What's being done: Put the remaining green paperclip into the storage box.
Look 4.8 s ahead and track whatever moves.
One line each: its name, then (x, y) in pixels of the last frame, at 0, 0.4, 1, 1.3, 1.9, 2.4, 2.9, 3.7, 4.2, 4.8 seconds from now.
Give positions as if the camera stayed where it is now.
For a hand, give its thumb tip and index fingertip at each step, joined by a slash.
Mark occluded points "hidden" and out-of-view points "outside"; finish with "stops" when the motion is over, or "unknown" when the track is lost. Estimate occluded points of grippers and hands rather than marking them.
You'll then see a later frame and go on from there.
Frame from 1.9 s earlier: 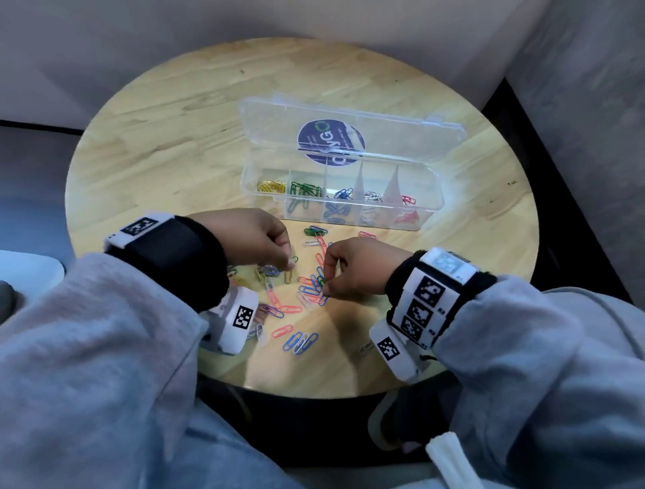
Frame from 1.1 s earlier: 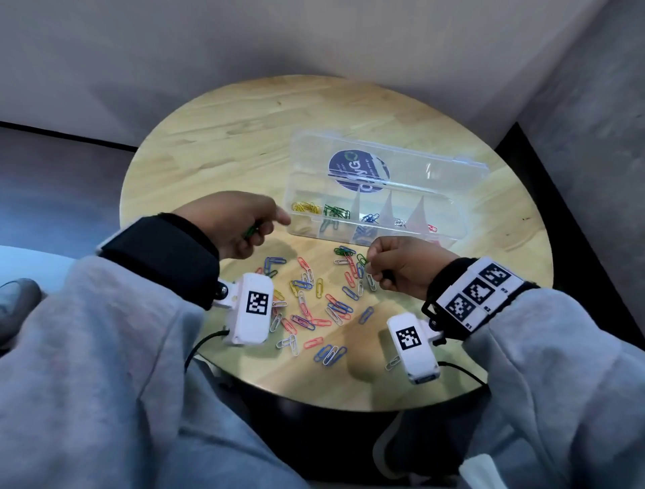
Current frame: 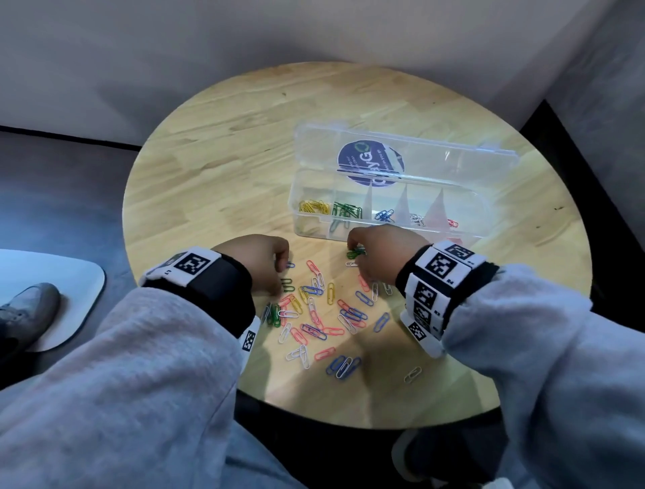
bunch of green paperclips: hidden hidden hidden hidden (242, 218) (217, 220) hidden hidden (248, 229) (251, 215)
bunch of green paperclips: (356, 252) (366, 258) (383, 269) (382, 273) (358, 274) hidden hidden (351, 270) hidden hidden
left hand: (279, 293)/(279, 275) (280, 292)/(280, 280) (285, 297)/(278, 288) (291, 298)/(282, 290) (254, 207)/(252, 210) (222, 215)/(214, 204) (256, 227)/(255, 224) (288, 306)/(273, 300) (261, 218)/(261, 221) (262, 207)/(257, 205)
right hand: (369, 262)/(352, 249) (362, 272)/(364, 269) (358, 267)/(368, 267) (361, 270)/(367, 269) (346, 264)/(338, 269) (269, 329)/(276, 302) (291, 310)/(304, 304) (341, 250)/(337, 258) (304, 270)/(327, 270) (312, 295)/(307, 291)

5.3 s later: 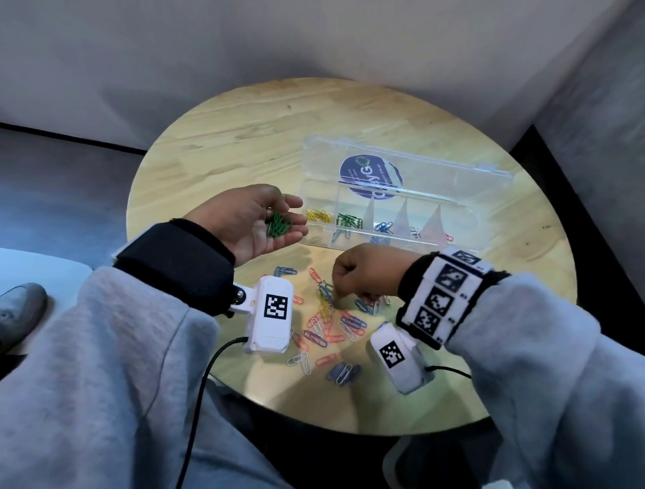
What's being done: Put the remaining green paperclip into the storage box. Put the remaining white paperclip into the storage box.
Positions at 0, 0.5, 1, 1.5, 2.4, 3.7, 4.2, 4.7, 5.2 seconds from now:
bunch of green paperclips: (277, 225) (323, 212) (340, 205) (347, 225) stops
bunch of green paperclips: hidden (409, 254) (369, 210) (351, 223) stops
left hand: (284, 208)/(301, 203) (325, 197)/(354, 189) (342, 170)/(365, 174) (345, 158)/(362, 162) (337, 285)/(319, 278) (315, 252)/(325, 264) (309, 287)/(321, 286) (321, 307)/(311, 302) (315, 261)/(327, 255)
right hand: (336, 295)/(342, 293) (402, 247)/(393, 239) (382, 199)/(377, 185) (403, 200)/(391, 196) (379, 302)/(390, 289) (401, 300)/(402, 301) (387, 318)/(384, 311) (402, 318)/(398, 320) (427, 301)/(419, 308)

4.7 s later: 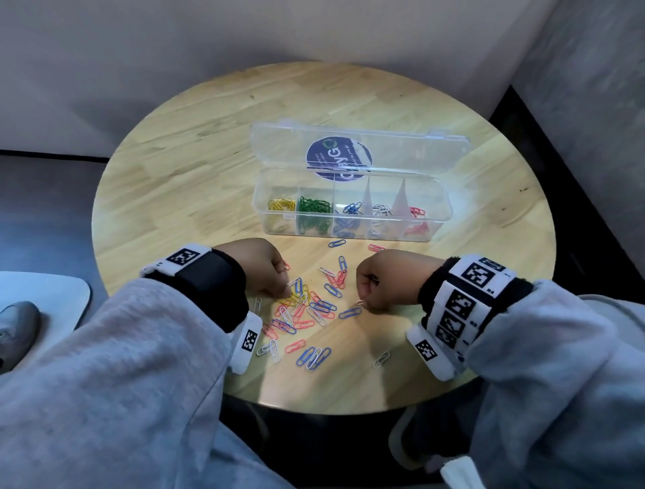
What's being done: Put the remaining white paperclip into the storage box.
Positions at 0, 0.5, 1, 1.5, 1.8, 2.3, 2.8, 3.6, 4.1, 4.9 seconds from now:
left hand: (288, 296)/(276, 291) (269, 250)/(275, 242) (257, 294)/(260, 302) (302, 293)/(284, 299) (286, 340)/(268, 341) (283, 357)/(274, 348) (298, 302)/(289, 305) (228, 211)/(238, 218) (218, 234)/(213, 239) (240, 308)/(216, 304)
right hand: (371, 298)/(366, 300) (391, 278)/(379, 286) (386, 329)/(387, 327) (380, 345)/(374, 351) (380, 346)/(376, 344) (386, 343)/(390, 348) (375, 309)/(380, 310) (336, 295)/(339, 297) (257, 322)/(253, 301) (269, 307)/(266, 303)

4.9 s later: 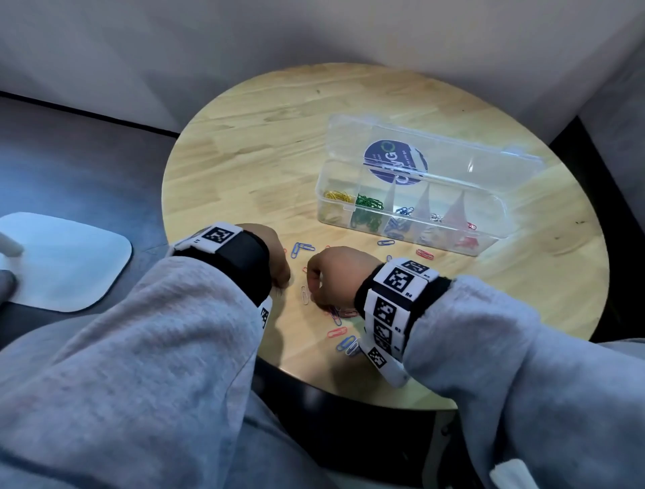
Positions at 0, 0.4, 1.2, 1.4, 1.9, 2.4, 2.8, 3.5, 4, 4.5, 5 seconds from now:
bunch of white paperclips: hidden hidden (300, 219) (297, 235) (304, 236) (313, 238) (319, 240) hidden hidden hidden hidden
bunch of white paperclips: hidden hidden (392, 263) (392, 270) hidden hidden hidden hidden hidden hidden (403, 287)
left hand: (289, 286)/(271, 277) (285, 276)/(273, 268) (310, 208)/(307, 205) (330, 225)/(320, 221) (326, 279)/(341, 283) (334, 287)/(331, 284) (332, 234)/(335, 230) (351, 282)/(346, 277) (339, 294)/(354, 284) (347, 298)/(350, 292) (347, 255)/(344, 259)
right hand: (316, 290)/(312, 286) (305, 293)/(321, 285) (384, 257)/(382, 249) (386, 259)/(376, 263) (355, 313)/(366, 303) (365, 308)/(365, 300) (382, 299)/(382, 288) (380, 304)/(375, 289) (385, 305)/(376, 302) (399, 300)/(400, 298) (397, 282)/(388, 282)

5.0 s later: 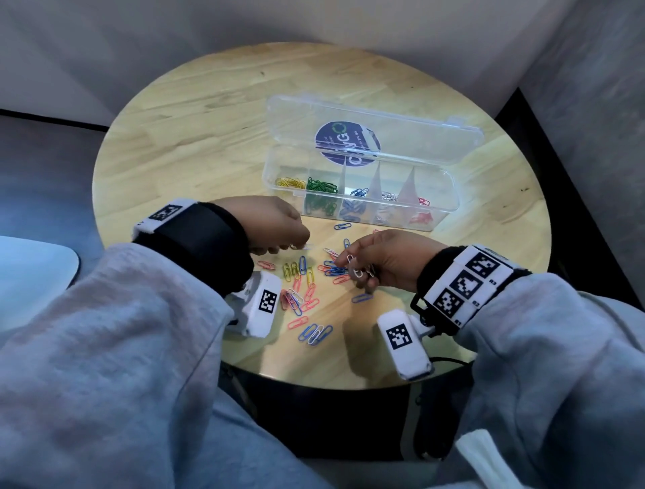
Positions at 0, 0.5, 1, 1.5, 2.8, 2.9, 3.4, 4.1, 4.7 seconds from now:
bunch of white paperclips: hidden (275, 212) hidden hidden (283, 217) (280, 211) (259, 206) (319, 197) (373, 180)
bunch of white paperclips: (360, 269) (357, 276) (354, 283) (352, 290) hidden hidden hidden (416, 221) (417, 178)
left hand: (300, 243)/(296, 247) (284, 208)/(308, 206) (303, 264)/(288, 260) (291, 288)/(304, 280) (294, 213)/(287, 211) (290, 207)/(285, 206) (271, 197)/(271, 192) (319, 162)/(342, 173) (398, 132)/(407, 157)
right hand: (354, 265)/(344, 266) (328, 250)/(342, 245) (336, 261)/(342, 263) (341, 286)/(335, 279) (351, 304)/(362, 292) (353, 298)/(361, 290) (363, 295)/(364, 295) (410, 217)/(400, 208) (434, 168)/(431, 158)

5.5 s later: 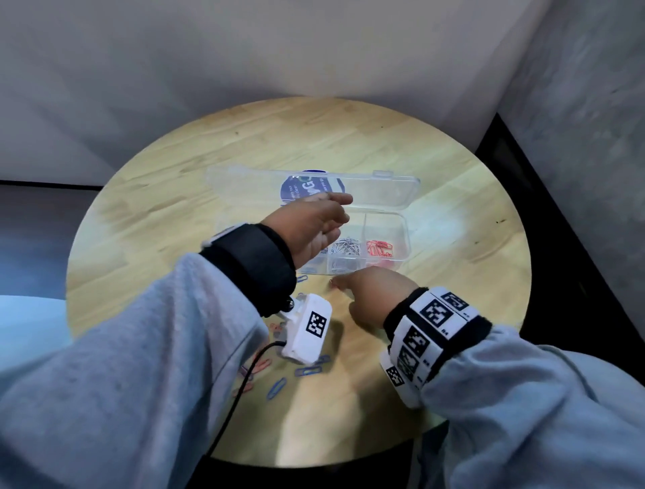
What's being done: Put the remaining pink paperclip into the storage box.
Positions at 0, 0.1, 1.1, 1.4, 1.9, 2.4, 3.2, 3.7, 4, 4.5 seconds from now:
white paperclip: hidden hidden (340, 298) (340, 298) (340, 298) (336, 310) hidden hidden hidden hidden
pink paperclip: (339, 286) (339, 286) (346, 324) (350, 326) hidden hidden hidden hidden hidden hidden
bunch of pink paperclips: hidden hidden hidden hidden hidden hidden (313, 322) (243, 302) (199, 289) hidden
left hand: (343, 216)/(357, 199) (338, 217)/(353, 200) (305, 322)/(290, 315) (294, 324)/(283, 316) (297, 325)/(292, 320) (292, 320)/(290, 316) (311, 323)/(310, 312) (263, 278)/(259, 281) (211, 272)/(203, 273) (169, 292)/(164, 293)
right hand: (357, 296)/(329, 277) (357, 292)/(342, 288) (359, 323)/(350, 321) (357, 316)/(354, 326) (354, 293)/(353, 300) (348, 306)/(347, 304) (361, 235)/(355, 236) (333, 315)/(336, 311) (308, 331)/(310, 325) (249, 338)/(270, 318)

